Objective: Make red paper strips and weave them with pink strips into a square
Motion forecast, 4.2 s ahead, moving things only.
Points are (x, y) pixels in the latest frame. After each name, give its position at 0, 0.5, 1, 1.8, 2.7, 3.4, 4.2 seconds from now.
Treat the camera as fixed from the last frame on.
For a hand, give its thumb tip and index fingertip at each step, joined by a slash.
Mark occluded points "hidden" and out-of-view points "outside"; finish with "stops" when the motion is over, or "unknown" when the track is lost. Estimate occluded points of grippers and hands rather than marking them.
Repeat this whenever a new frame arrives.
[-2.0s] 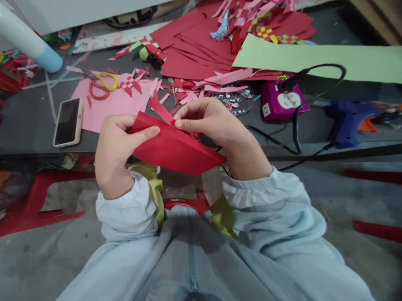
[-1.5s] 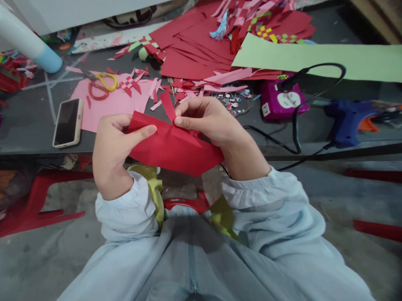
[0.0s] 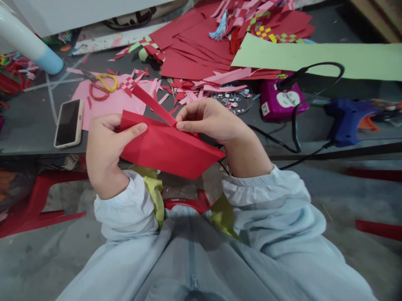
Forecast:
red paper sheet: (168, 148) (167, 146) (166, 147) (165, 151) (154, 122) (153, 78) (153, 74)
red paper strip: (153, 105) (161, 103) (159, 94) (157, 90) (158, 71) (143, 37) (130, 49)
left hand: (149, 126)/(141, 127) (146, 125)/(138, 125) (142, 125)/(135, 124) (139, 124)/(131, 124) (111, 103)/(91, 90) (165, 114)/(159, 116) (161, 112)/(150, 118)
right hand: (172, 128)/(178, 129) (173, 127)/(177, 127) (173, 130)/(178, 128) (176, 130)/(180, 130) (177, 119)/(183, 122) (163, 102)/(169, 105) (154, 109)/(163, 113)

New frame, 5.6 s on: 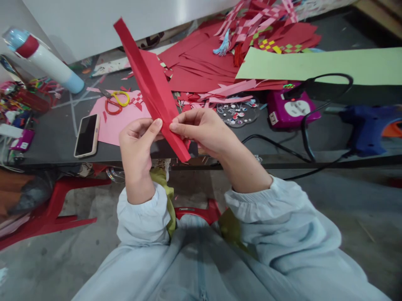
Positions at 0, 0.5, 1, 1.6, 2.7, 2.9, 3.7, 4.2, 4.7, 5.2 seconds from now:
red paper sheet: (158, 92) (158, 83) (154, 80) (151, 74) (155, 66) (151, 63) (147, 61) (157, 61) (150, 57) (149, 55)
red paper strip: (140, 67) (143, 58) (146, 65) (159, 69) (162, 71) (165, 65) (163, 64) (167, 73) (165, 77) (172, 67)
left hand: (164, 117)/(157, 125) (169, 122)/(161, 128) (167, 119)/(160, 127) (167, 120)/(160, 127) (171, 124)/(162, 128) (170, 122)/(161, 127) (171, 122)/(162, 129) (174, 124)/(165, 130) (168, 122)/(162, 128) (171, 121)/(163, 129)

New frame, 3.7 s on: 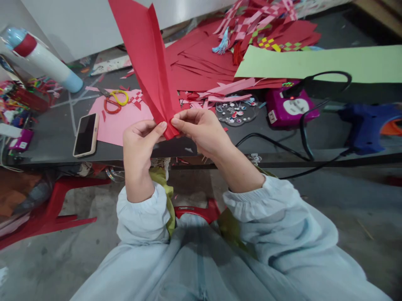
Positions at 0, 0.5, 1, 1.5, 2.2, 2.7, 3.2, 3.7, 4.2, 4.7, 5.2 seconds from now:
red paper sheet: (144, 59) (155, 59) (148, 54) (145, 53) (137, 39) (103, 46) (141, 110) (136, 121) stops
red paper strip: (161, 63) (166, 71) (164, 75) (170, 66) (175, 58) (205, 85) (242, 64) (175, 122) (162, 135) (167, 140) (188, 139)
left hand: (169, 121)/(161, 128) (173, 123)/(164, 129) (167, 121)/(161, 127) (170, 120)/(162, 128) (160, 118)/(154, 126) (118, 124)/(118, 121) (145, 134)/(142, 131) (168, 114)/(171, 128) (153, 111)/(151, 118) (148, 112)/(146, 116) (190, 130)/(183, 133)
right hand: (165, 122)/(172, 125) (165, 124)/(172, 126) (164, 126)/(171, 127) (166, 122)/(173, 126) (173, 111)/(178, 118) (207, 86)/(214, 94) (248, 67)/(251, 78) (178, 139)/(185, 125) (179, 159)/(176, 156) (193, 168)/(185, 164) (183, 124)/(186, 122)

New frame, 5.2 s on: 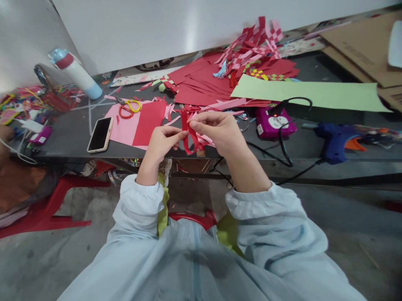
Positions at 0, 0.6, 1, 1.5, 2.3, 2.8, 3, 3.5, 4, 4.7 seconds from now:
red paper strip: (190, 140) (198, 138) (199, 138) (199, 138) (197, 137) (202, 132) (202, 132) (204, 129) stops
left hand: (192, 133)/(186, 136) (199, 139)/(196, 140) (198, 140)/(197, 141) (198, 141)/(197, 142) (204, 141)/(197, 147) (208, 148)/(201, 153) (209, 150)/(203, 155) (210, 150)/(205, 154) (207, 148)/(203, 153) (205, 147)/(201, 153)
right hand: (187, 126)/(189, 126) (192, 116)/(200, 115) (193, 116)/(195, 118) (192, 116)/(195, 120) (194, 116)/(196, 121) (199, 109)/(204, 115) (201, 109)/(204, 115) (204, 106)/(209, 112) (209, 104)/(212, 111) (209, 104)/(213, 111)

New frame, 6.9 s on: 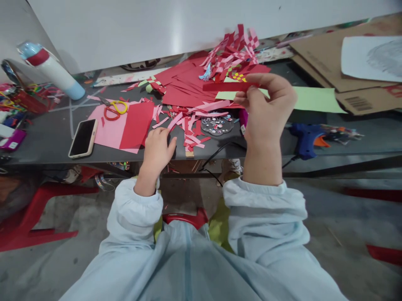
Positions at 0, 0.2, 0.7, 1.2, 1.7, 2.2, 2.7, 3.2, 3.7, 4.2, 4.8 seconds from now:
red paper strip: (226, 86) (233, 79) (233, 80) (238, 77) (243, 78) (231, 85) (210, 99) (234, 79) (207, 97) (183, 116) (186, 116)
pink paper strip: (175, 122) (168, 119) (178, 113) (176, 113) (164, 101) (168, 104) (167, 109) (163, 110) (166, 109) (168, 110) (163, 110)
left hand: (174, 138)/(171, 133) (167, 132)/(168, 126) (169, 127)/(164, 122) (170, 130)/(160, 119) (157, 124)/(147, 117) (160, 128)/(151, 119) (161, 128)/(153, 121) (159, 126)/(152, 120) (161, 125)/(153, 120) (162, 128)/(155, 120) (156, 127)/(151, 120)
right hand: (249, 94)/(247, 80) (254, 92)/(254, 78) (256, 92)/(259, 78) (261, 91)/(265, 76) (268, 90)/(270, 76) (254, 91)/(255, 83) (229, 98)/(230, 93) (255, 89)/(258, 84) (219, 108)/(216, 99) (192, 125)/(186, 117) (199, 119)/(195, 113)

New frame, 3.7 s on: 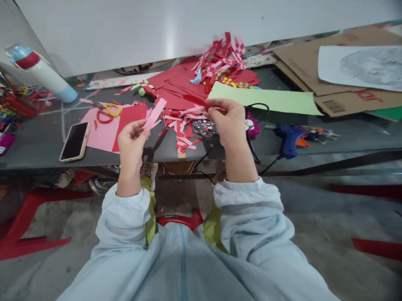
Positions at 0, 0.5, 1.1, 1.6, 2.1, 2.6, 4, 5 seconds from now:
red paper strip: (197, 101) (175, 120) (177, 119) (187, 113) (185, 113) (187, 115) (172, 126) (172, 121)
pink paper strip: (155, 114) (158, 114) (154, 114) (154, 122) (157, 120) (169, 123) (167, 133) (167, 130)
left hand: (153, 128)/(145, 123) (154, 131)/(148, 123) (149, 131)/(143, 123) (142, 130)/(144, 128) (141, 128)/(143, 127) (156, 130)/(152, 134) (152, 124)/(157, 134) (160, 135)/(156, 133)
right hand: (208, 111)/(206, 103) (184, 128)/(178, 120) (190, 122)/(186, 117) (203, 114)/(202, 107) (203, 116)/(202, 109) (192, 121)/(191, 114) (176, 126)/(183, 130) (178, 124)/(182, 129)

